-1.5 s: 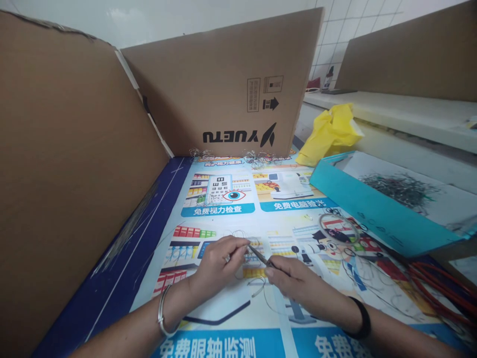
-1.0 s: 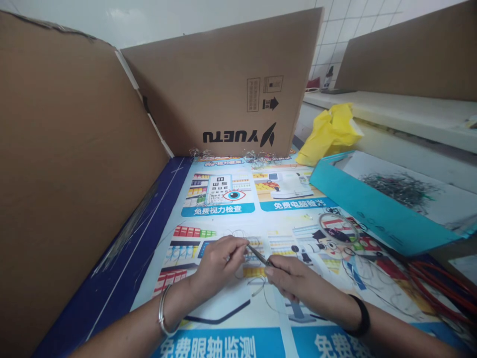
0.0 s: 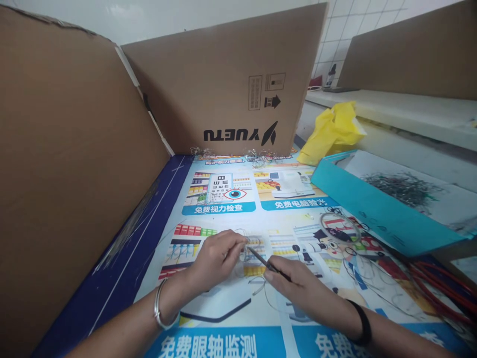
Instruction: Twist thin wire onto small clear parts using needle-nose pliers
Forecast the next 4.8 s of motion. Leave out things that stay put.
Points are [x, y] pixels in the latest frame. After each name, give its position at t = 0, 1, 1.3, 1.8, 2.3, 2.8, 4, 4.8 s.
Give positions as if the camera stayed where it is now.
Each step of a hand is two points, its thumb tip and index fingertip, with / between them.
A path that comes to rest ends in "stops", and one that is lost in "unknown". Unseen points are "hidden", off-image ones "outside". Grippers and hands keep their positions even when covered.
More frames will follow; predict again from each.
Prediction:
needle-nose pliers: [266, 263] [266, 264] [267, 267] [271, 258] [272, 256] [272, 253] [269, 236] [268, 237]
left hand: [241, 244]/[248, 244] [242, 250]/[250, 251] [237, 251]/[249, 254] [246, 244]/[248, 239] [244, 245]/[249, 242] [248, 241]/[248, 243] [241, 234]/[243, 234] [240, 231]/[242, 238]
right hand: [265, 270]/[281, 282] [264, 272]/[281, 281] [267, 275]/[280, 284] [267, 263]/[285, 276] [273, 265]/[281, 269] [270, 258]/[280, 267] [271, 241]/[275, 243] [269, 241]/[274, 244]

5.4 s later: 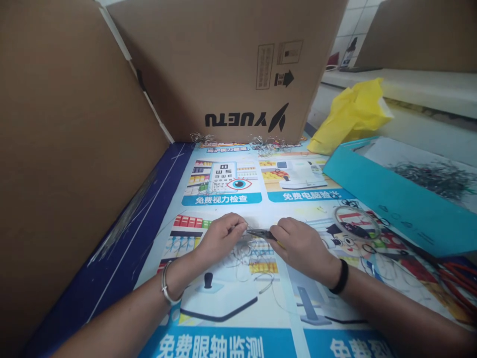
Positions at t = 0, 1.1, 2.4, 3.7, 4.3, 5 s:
thin wire strand with small clear parts: [243, 245] [242, 243] [244, 246] [248, 251] [246, 254] [247, 256]
left hand: [245, 224]/[248, 231] [243, 225]/[247, 228] [243, 230]/[244, 236] [249, 235]/[253, 241] [250, 235]/[252, 243] [249, 238]/[254, 247]
right hand: [270, 236]/[276, 239] [269, 235]/[274, 236] [277, 240]/[281, 241] [281, 239]/[278, 242] [278, 243]/[278, 247] [276, 245]/[278, 247]

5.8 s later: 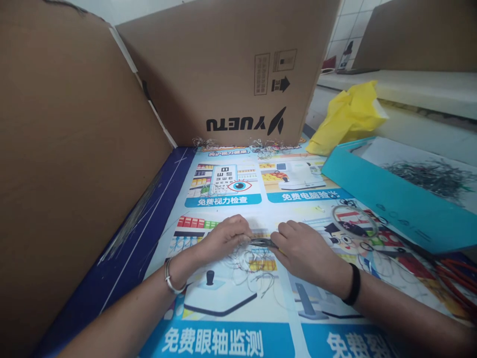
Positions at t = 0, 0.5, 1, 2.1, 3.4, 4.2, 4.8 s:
needle-nose pliers: [268, 243] [266, 243] [266, 244] [266, 246] [267, 247] [273, 241] [271, 256]
left hand: [250, 235]/[251, 243] [251, 237]/[249, 244] [251, 239]/[249, 247] [253, 240]/[250, 249] [252, 242]/[253, 253] [243, 229]/[246, 236] [242, 237]/[243, 241]
right hand: [274, 245]/[278, 246] [276, 245]/[279, 250] [276, 246]/[278, 250] [274, 248]/[278, 250] [276, 249]/[280, 252] [280, 246]/[284, 246] [284, 251]/[285, 256]

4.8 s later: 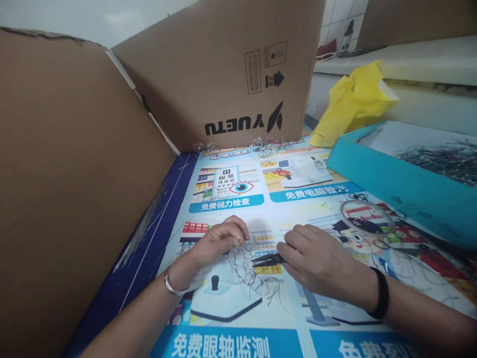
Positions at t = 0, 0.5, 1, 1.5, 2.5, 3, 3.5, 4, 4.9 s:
needle-nose pliers: [273, 260] [271, 252] [271, 254] [270, 253] [277, 253] [280, 258] [278, 255] [278, 250] [278, 249]
thin wire strand with small clear parts: [242, 263] [247, 264] [247, 265] [247, 261] [247, 264] [249, 259] [249, 262] [254, 266] [260, 270]
left hand: [241, 242]/[242, 246] [249, 241]/[249, 244] [247, 244]/[249, 246] [246, 244]/[246, 248] [246, 244]/[246, 247] [245, 239]/[245, 241] [246, 242]/[247, 241] [249, 244]/[250, 246] [251, 242]/[254, 245]
right hand: [287, 254]/[288, 259] [287, 249]/[288, 255] [288, 252]/[287, 257] [288, 251]/[286, 257] [287, 255]/[291, 258] [288, 261]/[296, 262] [288, 259]/[294, 260] [290, 252]/[293, 254] [297, 252]/[296, 258]

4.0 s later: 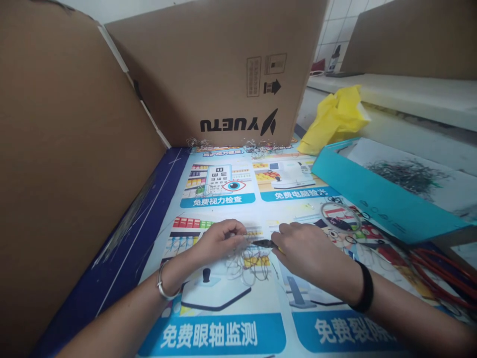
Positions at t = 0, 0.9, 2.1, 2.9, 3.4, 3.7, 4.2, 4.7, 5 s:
needle-nose pliers: [268, 244] [268, 243] [266, 246] [262, 252] [265, 248] [270, 248] [266, 250] stops
thin wire strand with small clear parts: [247, 258] [251, 261] [250, 265] [251, 272] [251, 270] [252, 271] [249, 271] stops
left hand: [243, 237]/[244, 239] [244, 236]/[247, 239] [242, 238]/[242, 243] [242, 243]/[242, 247] [245, 246]/[245, 250] [246, 245]/[245, 250] [245, 244]/[244, 249] [244, 241]/[244, 246] [242, 240]/[243, 244]
right hand: [279, 245]/[281, 247] [285, 245]/[284, 250] [281, 249]/[282, 254] [279, 253]/[275, 258] [279, 247]/[283, 254] [281, 248]/[285, 251] [275, 252]/[278, 251] [273, 254]/[275, 253] [274, 253]/[274, 253]

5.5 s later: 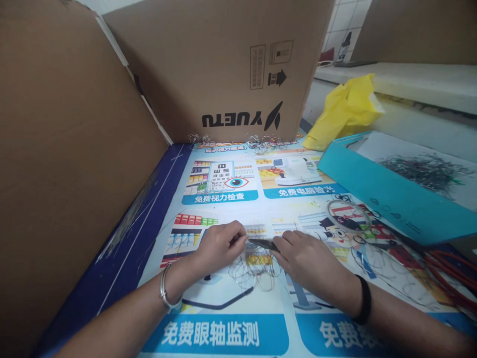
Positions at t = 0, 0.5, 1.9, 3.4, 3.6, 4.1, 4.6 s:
right hand: [276, 250]/[279, 251] [282, 248]/[280, 250] [282, 248]/[277, 246] [285, 244]/[279, 244] [281, 242]/[280, 243] [283, 243]/[282, 245] [283, 246]/[277, 242]

